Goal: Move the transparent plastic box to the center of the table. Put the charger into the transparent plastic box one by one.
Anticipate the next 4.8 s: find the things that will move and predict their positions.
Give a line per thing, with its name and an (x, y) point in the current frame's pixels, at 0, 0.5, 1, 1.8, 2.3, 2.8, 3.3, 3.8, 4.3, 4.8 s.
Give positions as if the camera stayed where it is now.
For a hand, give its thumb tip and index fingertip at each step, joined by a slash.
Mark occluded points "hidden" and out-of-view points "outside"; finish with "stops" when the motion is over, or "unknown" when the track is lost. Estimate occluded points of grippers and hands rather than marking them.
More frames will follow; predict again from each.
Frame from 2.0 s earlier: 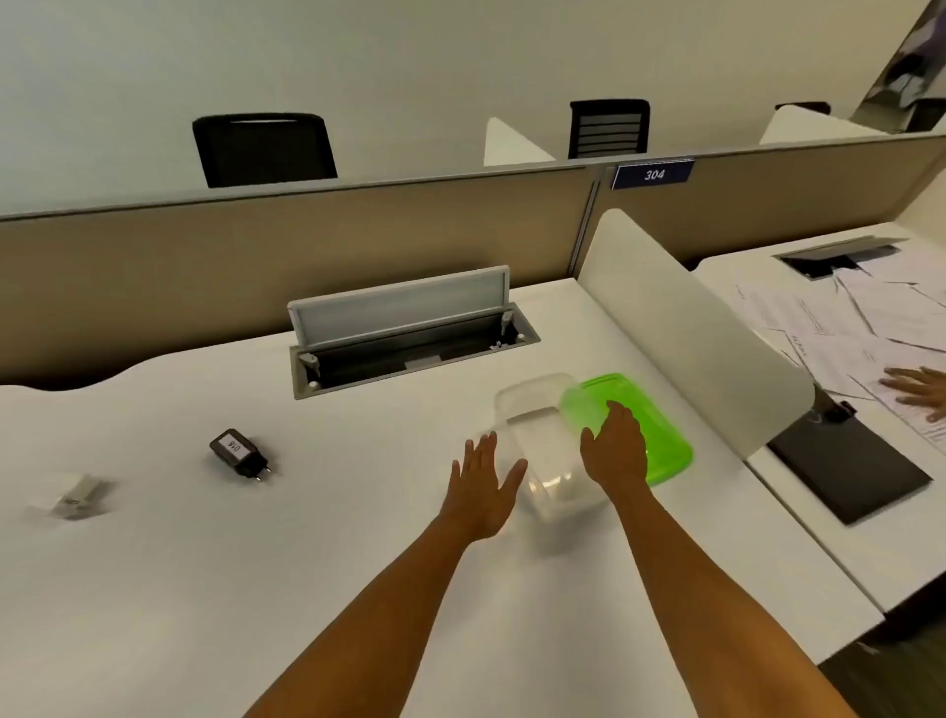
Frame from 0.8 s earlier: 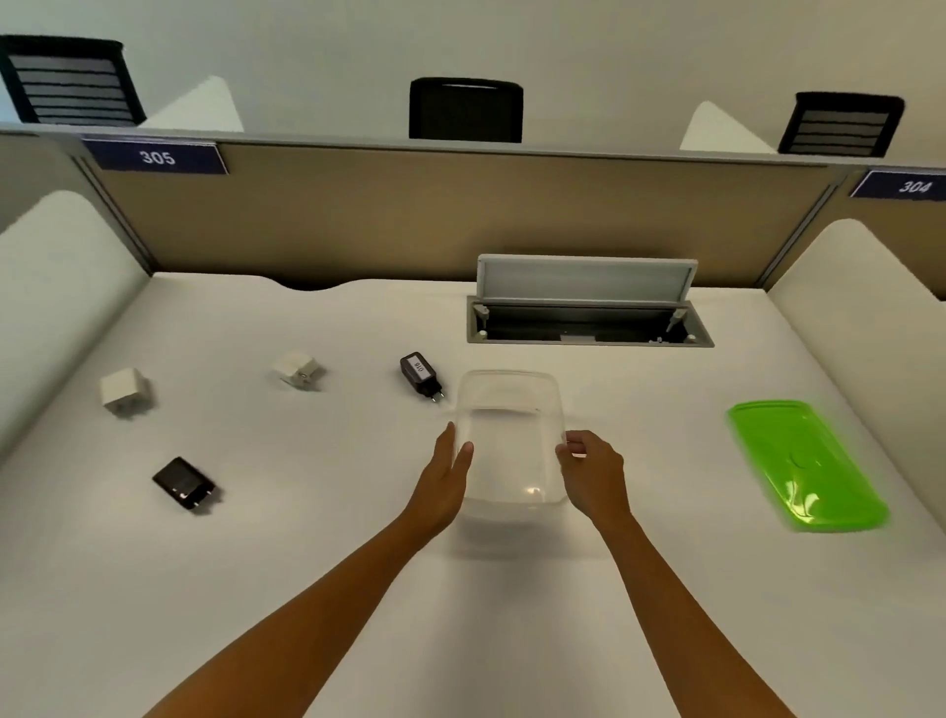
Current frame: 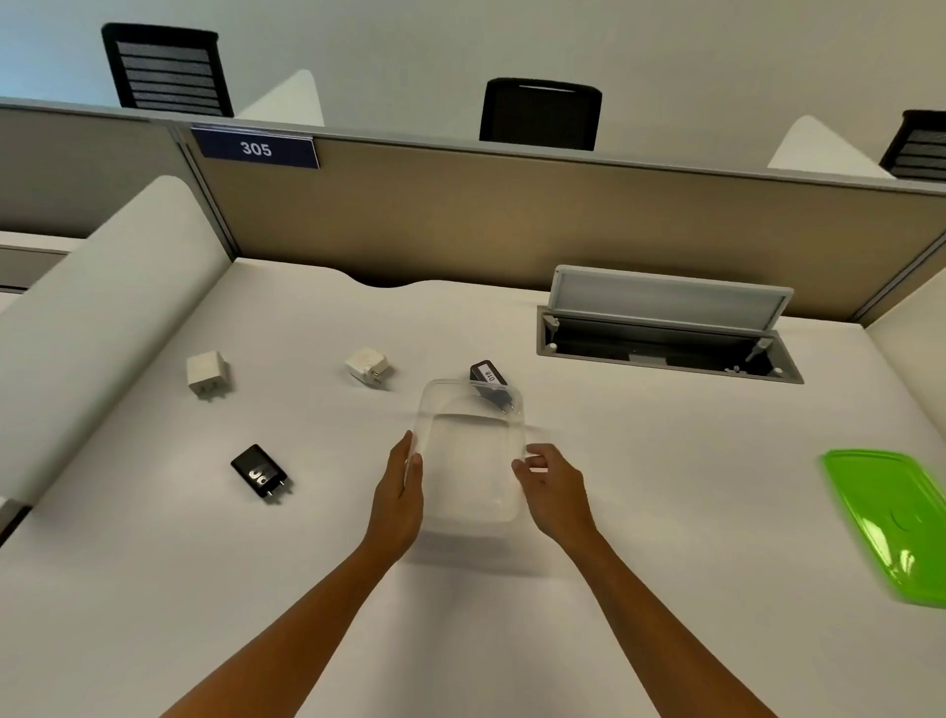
black charger with white label: (489, 382) (489, 382) (490, 371) (538, 395) (498, 396) (459, 497) stops
glossy black charger: (260, 471) (260, 471) (260, 471) (260, 471) (260, 471) (260, 471) (260, 471) (265, 464) (429, 426) (477, 475)
left hand: (415, 455)/(412, 433) (426, 524)/(382, 457) (454, 525)/(426, 464) (449, 519)/(427, 468) (447, 511)/(416, 442) (443, 510)/(419, 445) (353, 478)/(306, 453) (278, 486)/(243, 481) (430, 448)/(425, 420) (464, 485)/(468, 457)
right hand: (518, 462)/(529, 449) (547, 388)/(521, 370) (522, 387)/(485, 370) (548, 393)/(533, 378) (481, 423)/(491, 403) (454, 495)/(452, 484) (521, 406)/(516, 397) (565, 471)/(567, 456) stops

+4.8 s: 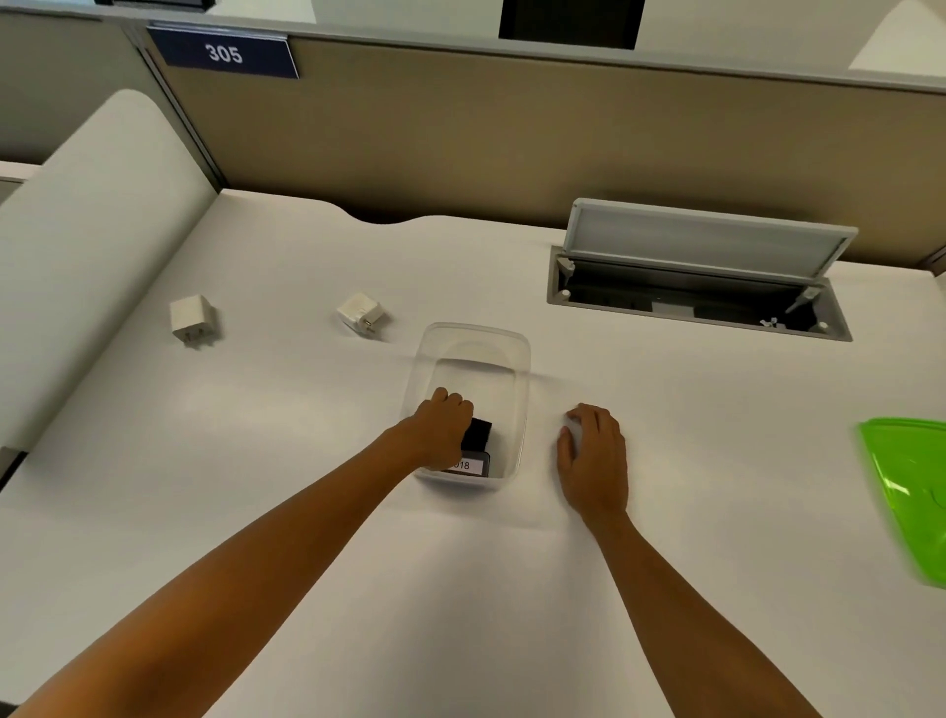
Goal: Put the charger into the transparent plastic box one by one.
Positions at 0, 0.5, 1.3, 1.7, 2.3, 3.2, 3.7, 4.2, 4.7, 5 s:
white rounded charger: (359, 312) (359, 312) (369, 329) (454, 345) (472, 391) (476, 392) (469, 390) (460, 397) stops
left hand: (458, 446)/(464, 416) (422, 352)/(435, 338) (387, 347)/(355, 319) (460, 380)/(456, 329) (480, 387)/(471, 373) (493, 402)/(468, 372) (460, 406)/(460, 385) (435, 397)/(461, 364) (453, 401)/(466, 376) (455, 368)/(458, 352)

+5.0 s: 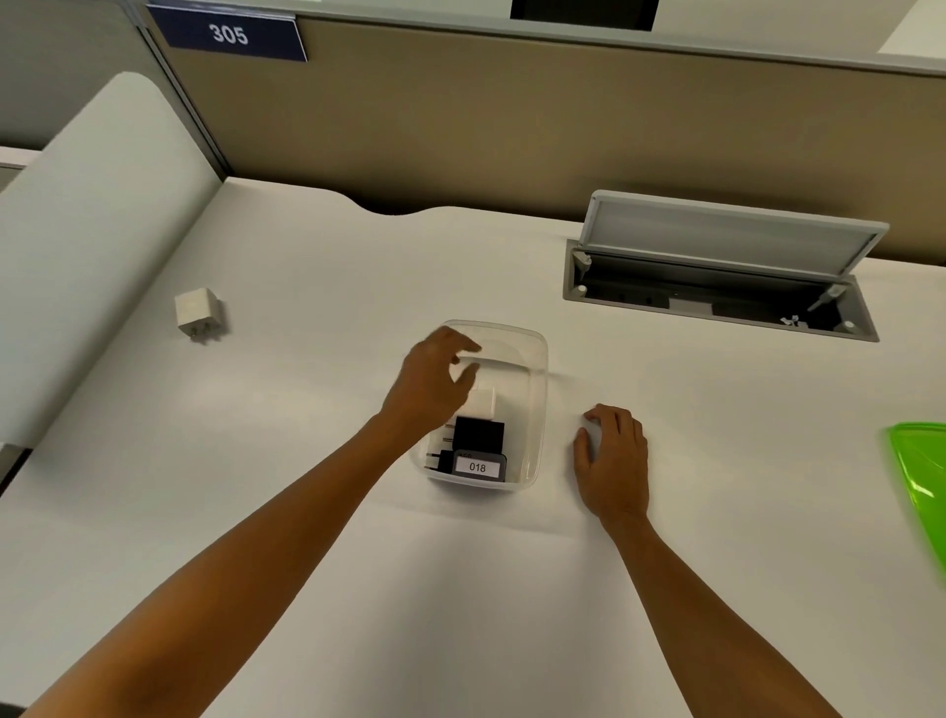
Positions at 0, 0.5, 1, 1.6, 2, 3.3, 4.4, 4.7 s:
white cube charger: (198, 311) (198, 311) (225, 304) (333, 354) (372, 348) (419, 336) (490, 355) (491, 368)
left hand: (473, 367)/(475, 351) (266, 326)/(244, 308) (243, 309)/(213, 313) (350, 372)/(326, 338) (388, 359)/(353, 321) (433, 356)/(403, 304) (478, 376)/(496, 333) (469, 379)/(496, 350)
right hand: (583, 432)/(589, 417) (583, 432)/(588, 416) (584, 432)/(590, 414) (584, 431)/(589, 416) (589, 424)/(591, 414) (501, 409)/(477, 373) (643, 431)/(656, 417) (643, 429)/(656, 415)

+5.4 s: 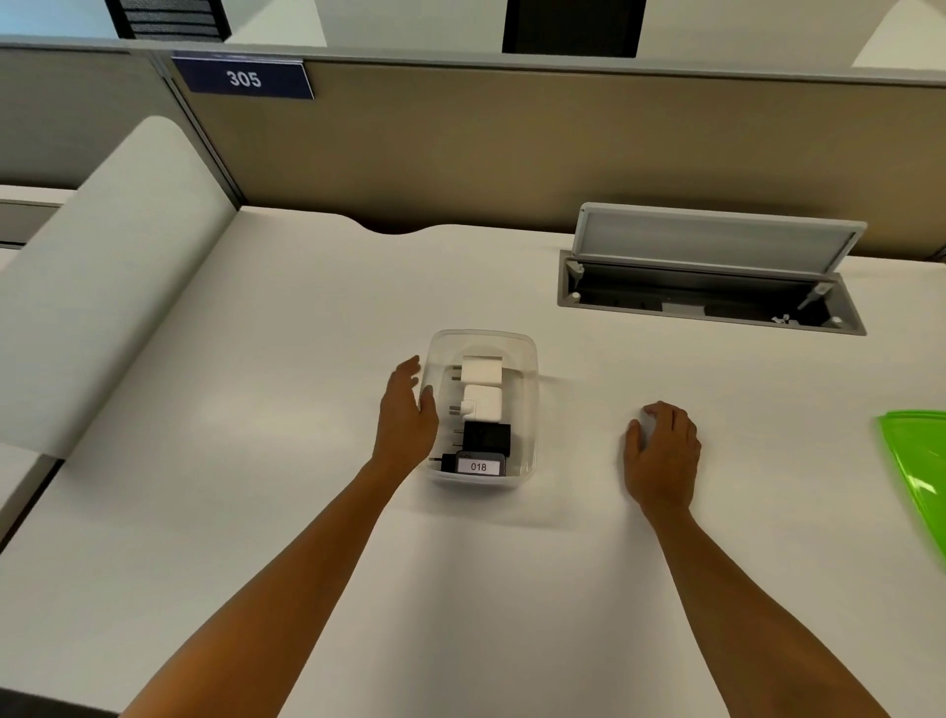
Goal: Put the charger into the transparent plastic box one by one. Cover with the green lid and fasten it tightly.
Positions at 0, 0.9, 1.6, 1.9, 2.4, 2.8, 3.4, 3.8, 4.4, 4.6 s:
green plastic lid: (919, 474) (919, 474) (840, 488) (715, 381) (538, 421) (481, 425) (472, 392) (477, 379) (480, 393) (480, 406)
left hand: (429, 387)/(420, 361) (430, 387)/(431, 370) (429, 387)/(431, 370) (430, 388)/(432, 370) (429, 388)/(433, 369) (425, 382)/(443, 372) (450, 326)/(439, 354) (454, 328)/(433, 363) (444, 333)/(431, 370) (430, 379)/(431, 418)
right hand: (637, 425)/(648, 412) (843, 485)/(913, 481) (748, 455)/(757, 428) (687, 381)/(708, 362) (607, 400)/(609, 380) (538, 401)/(558, 384) (528, 343)/(547, 346) (557, 322)/(549, 343) (553, 343)/(551, 366) (547, 397)/(551, 421)

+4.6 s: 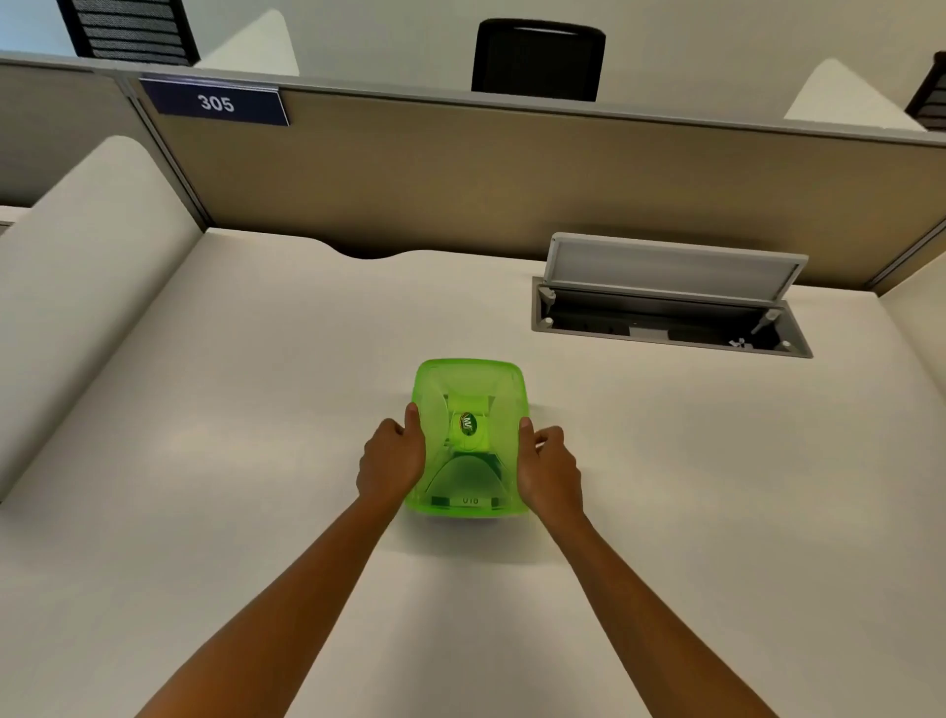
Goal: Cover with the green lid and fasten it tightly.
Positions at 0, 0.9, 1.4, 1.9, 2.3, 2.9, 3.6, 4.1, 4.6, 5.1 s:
transparent plastic box: (469, 441) (468, 442) (512, 494) (521, 504) (521, 501) (531, 510) (533, 494) (532, 493) (540, 443) (552, 365)
green plastic lid: (469, 437) (469, 439) (513, 494) (523, 504) (523, 501) (534, 511) (537, 493) (536, 494) (543, 435) (554, 354)
left hand: (408, 406)/(409, 445) (405, 432)/(410, 475) (434, 400)/(404, 409) (462, 414)/(455, 455) (465, 410)/(455, 451) (469, 468)/(447, 463) (483, 445)/(451, 438) (459, 452)/(455, 459) (468, 400)/(479, 393) (486, 324)/(495, 324)
right hand: (526, 422)/(530, 445) (544, 438)/(526, 453) (541, 386)/(550, 409) (489, 406)/(510, 439) (499, 393)/(512, 427) (577, 458)/(589, 434) (577, 436)/(595, 433) (606, 454)/(595, 454) (611, 411)/(602, 410) (621, 333)/(610, 337)

